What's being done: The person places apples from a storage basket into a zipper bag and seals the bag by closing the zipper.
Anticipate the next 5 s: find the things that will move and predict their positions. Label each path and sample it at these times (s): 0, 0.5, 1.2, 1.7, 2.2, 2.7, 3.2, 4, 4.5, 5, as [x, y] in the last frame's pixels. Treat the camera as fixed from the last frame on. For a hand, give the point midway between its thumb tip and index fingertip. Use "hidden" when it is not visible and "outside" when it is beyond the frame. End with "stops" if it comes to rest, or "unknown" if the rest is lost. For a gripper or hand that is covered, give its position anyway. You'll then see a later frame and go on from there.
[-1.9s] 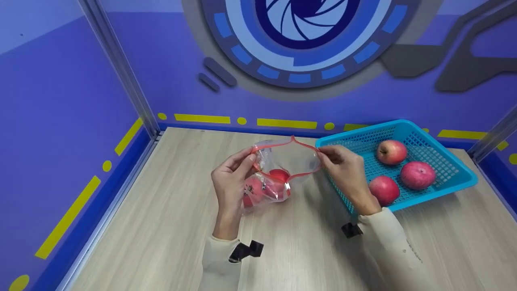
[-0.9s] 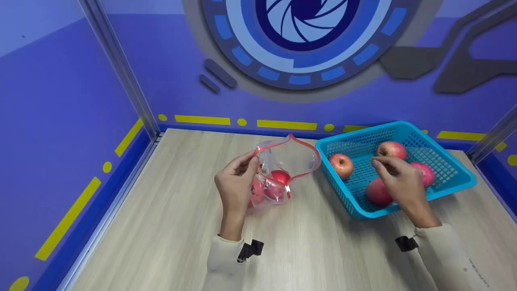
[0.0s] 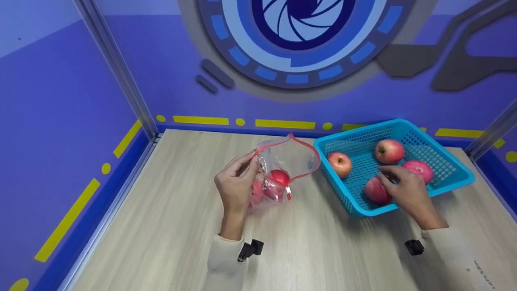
red apple: [377, 190] [377, 190] [376, 188] [375, 177] [365, 168] [347, 160] [323, 155] [303, 160] [299, 161] [276, 190]
right hand: [380, 175] [376, 180] [374, 185] [375, 173] [370, 165] [354, 158] [330, 152] [307, 158] [303, 159] [305, 162]

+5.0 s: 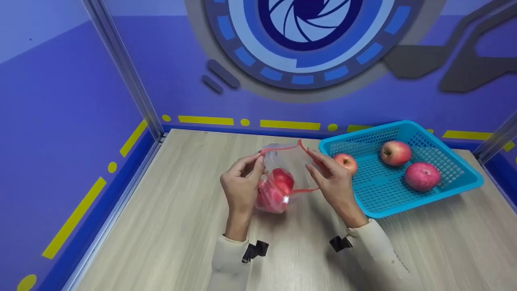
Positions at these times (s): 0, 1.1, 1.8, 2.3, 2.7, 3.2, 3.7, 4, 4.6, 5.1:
right hand: [310, 162] [315, 146] [327, 153] [355, 152] [379, 153] [398, 157] [407, 160] [413, 163] [421, 166] [423, 171]

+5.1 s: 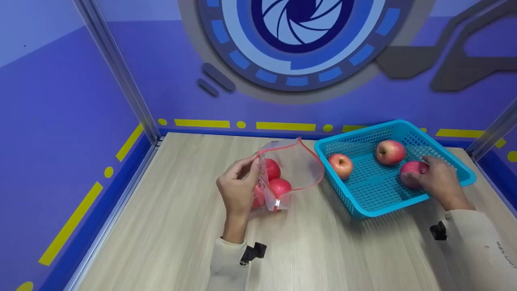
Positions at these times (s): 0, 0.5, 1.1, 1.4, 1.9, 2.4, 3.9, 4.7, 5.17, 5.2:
large pink apple: [414, 175] [412, 175] [408, 175] [408, 173] [406, 172] [404, 169] [363, 159] [327, 160] [312, 161] [312, 161]
right hand: [418, 169] [418, 173] [413, 173] [412, 172] [412, 171] [410, 167] [377, 161] [343, 161] [328, 162] [327, 162]

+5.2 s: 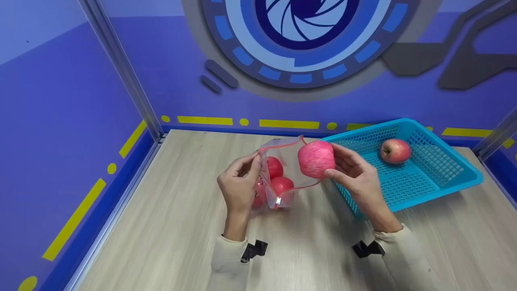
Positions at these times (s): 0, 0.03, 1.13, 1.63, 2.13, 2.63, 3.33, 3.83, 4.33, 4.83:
large pink apple: [316, 159] [315, 160] [303, 159] [296, 176] stops
right hand: [331, 160] [330, 160] [317, 160] [319, 160] [332, 153] [353, 131] [377, 121] [399, 120] [405, 125] [407, 129]

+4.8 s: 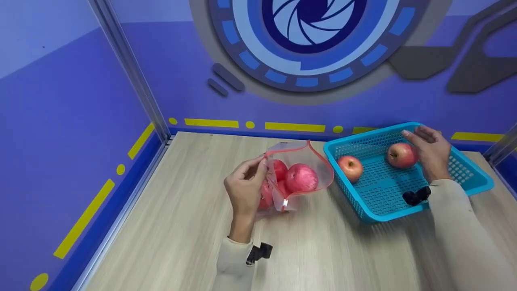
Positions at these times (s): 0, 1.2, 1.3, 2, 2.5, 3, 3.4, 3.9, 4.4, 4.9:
red-yellow apple: [402, 155] [403, 155] [403, 154] [402, 154] [402, 152] [397, 146] [393, 140] [394, 123] [386, 111] [367, 126]
right hand: [415, 133] [412, 151] [411, 154] [411, 155] [409, 151] [405, 145] [402, 139] [403, 124] [397, 114] [380, 128]

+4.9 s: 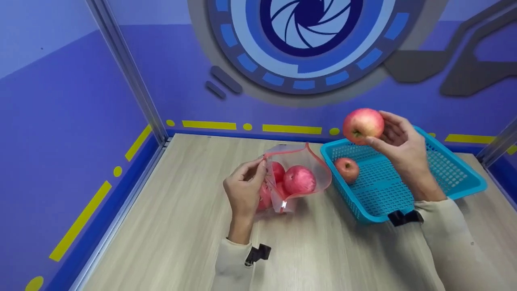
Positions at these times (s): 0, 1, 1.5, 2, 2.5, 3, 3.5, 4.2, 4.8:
red-yellow apple: [364, 127] [311, 162] [300, 166] [291, 171] [275, 188] stops
right hand: [376, 129] [322, 167] [309, 171] [302, 172] [310, 171] [325, 162] [343, 146] [364, 132] [371, 136]

